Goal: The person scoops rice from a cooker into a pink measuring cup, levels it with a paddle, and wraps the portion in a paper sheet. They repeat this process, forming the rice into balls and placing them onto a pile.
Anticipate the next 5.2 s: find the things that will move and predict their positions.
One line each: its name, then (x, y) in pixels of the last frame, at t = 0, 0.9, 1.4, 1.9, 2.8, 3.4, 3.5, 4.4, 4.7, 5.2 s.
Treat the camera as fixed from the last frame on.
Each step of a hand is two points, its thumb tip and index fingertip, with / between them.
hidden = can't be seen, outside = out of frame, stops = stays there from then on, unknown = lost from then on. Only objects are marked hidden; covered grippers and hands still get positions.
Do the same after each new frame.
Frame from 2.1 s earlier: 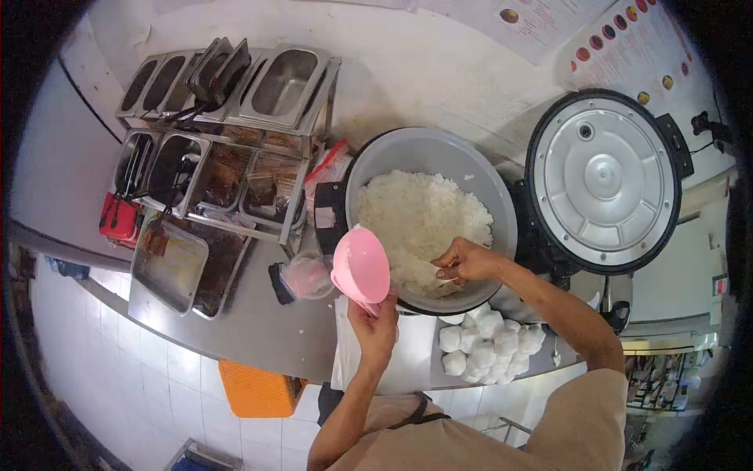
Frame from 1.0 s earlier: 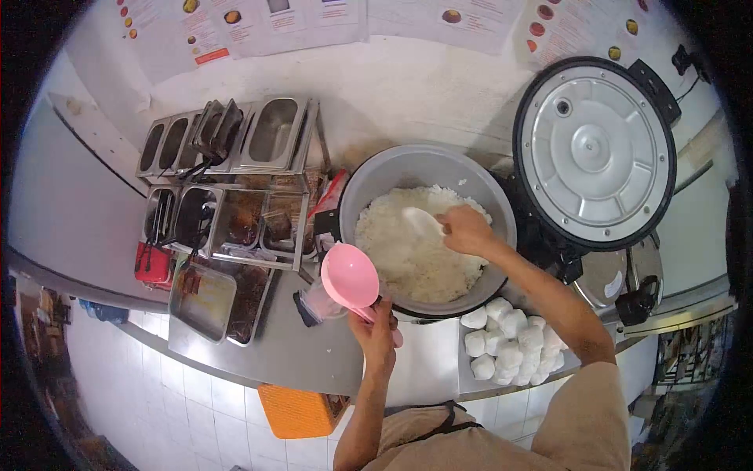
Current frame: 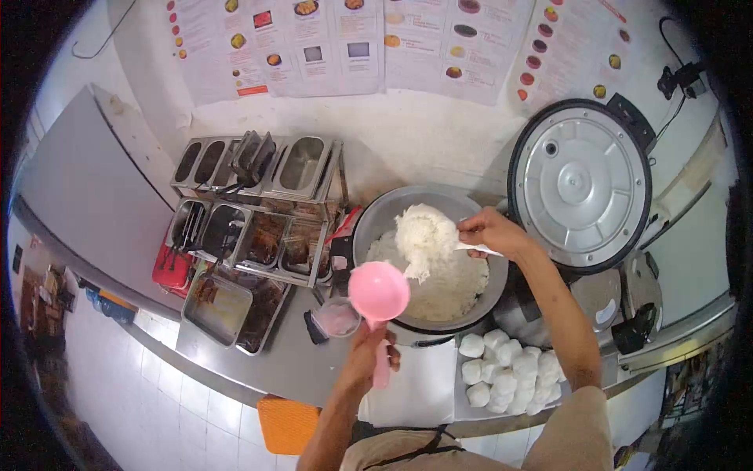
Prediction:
pink measuring cup: (379, 294) (418, 279) (419, 271) (421, 264) (411, 386) (455, 307) (431, 267) (402, 277) stops
white rice paddle: (441, 239) (430, 264) (435, 267) (456, 275) (443, 285) stops
portion of white rice: (425, 235) (427, 263) (434, 261) (436, 260) (425, 357) (417, 402) (417, 402) (417, 402) hidden hidden
left hand: (383, 323)/(385, 322) (437, 294)/(433, 295) (440, 301)/(435, 301) (437, 299)/(444, 300) (378, 419)/(369, 421) (376, 418)/(373, 419) (378, 416)/(375, 415) (383, 434)/(381, 426) (386, 399)/(383, 398) (421, 428)/(424, 407)
right hand: (459, 239)/(453, 243) (479, 316)/(457, 291) (477, 311)/(461, 283) (472, 284)/(464, 265) (410, 393)/(419, 381) (455, 347)/(471, 332) (444, 305)/(459, 280) (456, 423)/(456, 421) (450, 393)/(451, 398) (455, 391)/(454, 388)

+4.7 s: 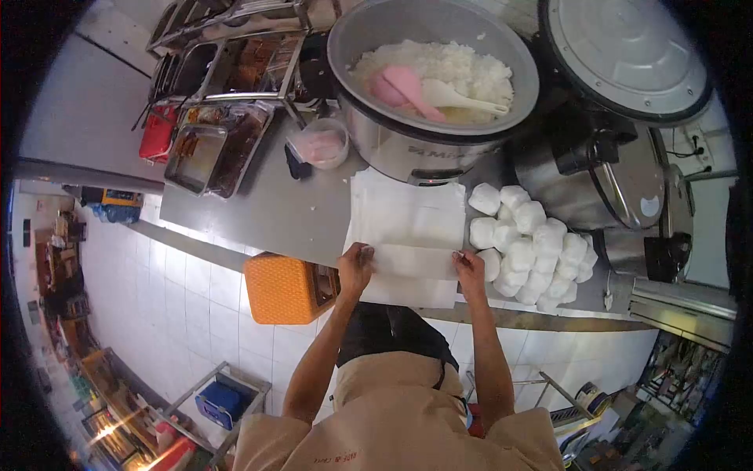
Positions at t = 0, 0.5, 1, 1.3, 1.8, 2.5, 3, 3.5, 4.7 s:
white paper wrapping sheet: (409, 247) (412, 246) (411, 238) (411, 241) (409, 256) (411, 258) (410, 263) (408, 261) (413, 289)
left hand: (372, 251)/(369, 250) (412, 296)/(418, 266) (408, 298)/(417, 267) (409, 299)/(418, 267) (406, 303)/(410, 279) (399, 261)/(397, 245) (384, 257)/(389, 252) (379, 265)/(389, 255) (401, 303)/(402, 284)
right hand: (453, 256)/(453, 262) (459, 253)/(458, 249) (432, 223)/(433, 218) (416, 221)/(420, 209) (420, 281)/(414, 275) (425, 276)/(424, 271) (437, 263)/(433, 253) (439, 270)/(431, 260) (435, 289)/(424, 267)

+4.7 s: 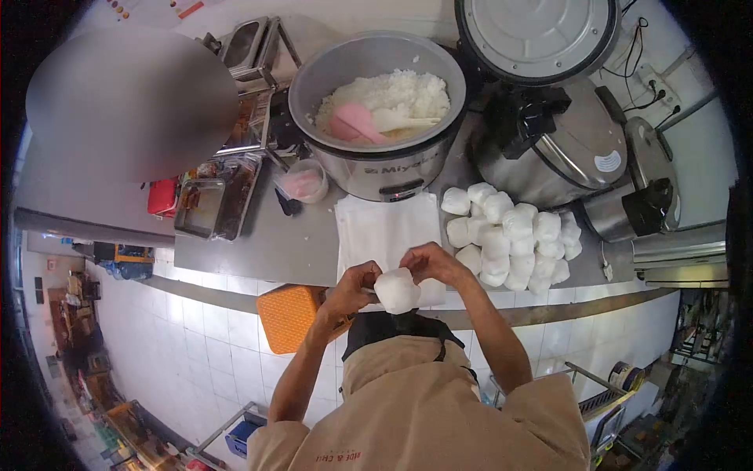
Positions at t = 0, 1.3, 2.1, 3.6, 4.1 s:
pink measuring cup: (354, 122) (354, 122) (348, 121) (338, 149) (339, 170)
white rice paddle: (400, 120) (400, 120) hidden (438, 91) (415, 134)
white paper wrapping sheet: (397, 290) (579, 268) hidden hidden hidden
left hand: (384, 300)/(380, 283) (413, 272)/(401, 246) (380, 212)/(370, 196) (342, 146)/(334, 148) (349, 147)/(343, 149)
right hand: (412, 284)/(400, 267) (578, 257)/(590, 265) (356, 113)/(359, 98) (445, 84)/(442, 79) (431, 123)/(420, 122)

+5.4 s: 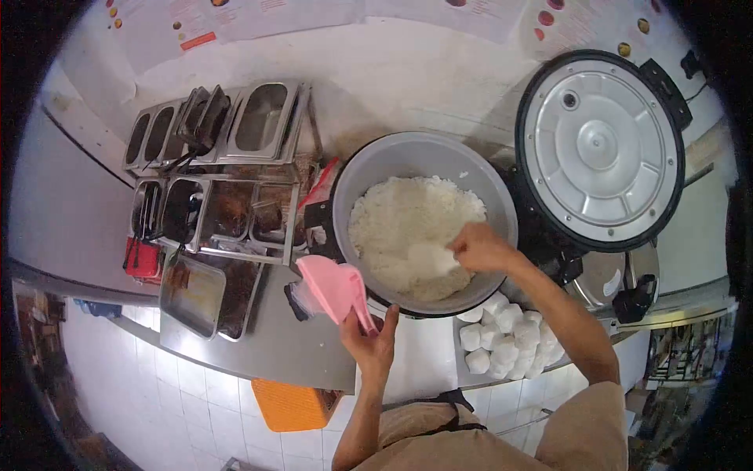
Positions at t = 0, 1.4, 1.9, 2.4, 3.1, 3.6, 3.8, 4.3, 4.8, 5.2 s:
pink measuring cup: (334, 291) (409, 225) (414, 223) (411, 217) (399, 221) (445, 336) (445, 338) (413, 349) (420, 235) (419, 241)
white rice paddle: (435, 258) (429, 215) (436, 217) (441, 204) (449, 215) (475, 245) stops
portion of white rice: hidden (434, 217) (443, 222) (435, 220) (410, 234) (452, 347) (442, 352) (429, 361) (417, 370) (417, 370)
left hand: (392, 306)/(373, 307) (441, 285)/(433, 286) (446, 286)/(439, 282) (432, 280)/(426, 277) (416, 297)/(413, 302) (455, 388)/(460, 382) (458, 389)/(462, 384) (386, 396)/(381, 388) (383, 392)/(384, 391) (383, 381)/(382, 379)
right hand: (460, 264)/(452, 256) (490, 286)/(474, 249) (496, 293)/(472, 262) (495, 270)/(477, 236) (489, 264)/(469, 239) (461, 376)/(437, 369) (467, 373)/(453, 363) (431, 376)/(435, 366) (458, 264)/(466, 248) (431, 370)/(445, 369)

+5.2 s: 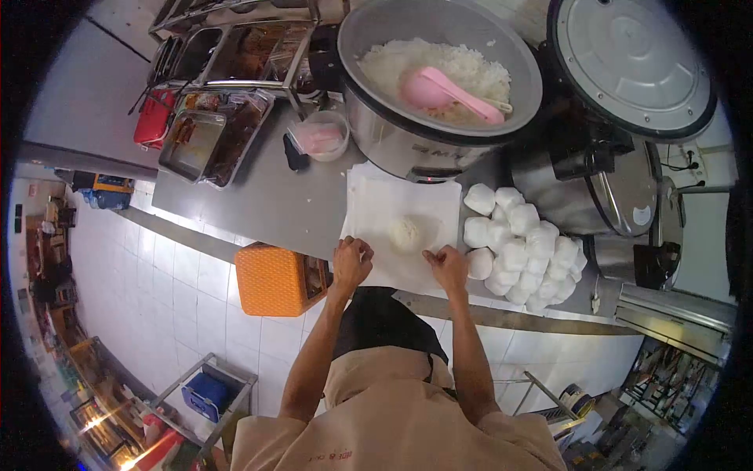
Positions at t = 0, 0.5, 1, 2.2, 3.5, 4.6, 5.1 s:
white paper wrapping sheet: (404, 233) (403, 233) (405, 239) (402, 249) (398, 240) (403, 263) (404, 258)
left hand: (367, 255)/(366, 251) (367, 254)/(362, 250) (362, 292)/(365, 281) (361, 253)/(357, 255) unknown
right hand: (425, 253)/(440, 259) (440, 281)/(440, 268) (445, 295)/(440, 285) (439, 256)/(439, 260) (404, 217)/(406, 205) (406, 286)/(400, 278) (423, 266)/(424, 261)

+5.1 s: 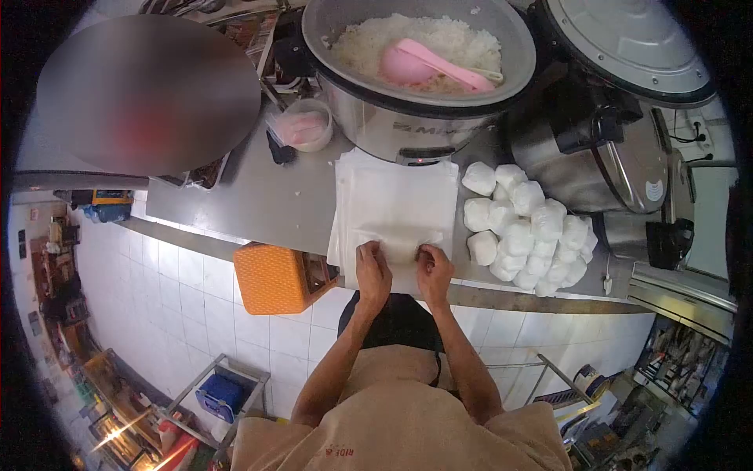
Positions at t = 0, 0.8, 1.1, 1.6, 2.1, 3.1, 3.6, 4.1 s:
white paper wrapping sheet: (400, 247) (397, 249) (397, 245) (397, 244) (397, 239) (406, 262) (435, 246) (460, 259)
left hand: (379, 254)/(376, 245) (368, 253)/(376, 243) (366, 255)/(377, 241) (371, 245)/(376, 240) (370, 243)/(377, 236) (392, 265)/(393, 248) (410, 252)/(406, 234) (443, 250)/(458, 245)
right hand: (421, 255)/(422, 249) (427, 264)/(419, 247) (425, 262)/(417, 247) (429, 252)/(420, 247) (424, 243)/(419, 238) (421, 253)/(418, 230) (428, 243)/(443, 214) (472, 260)/(480, 230)

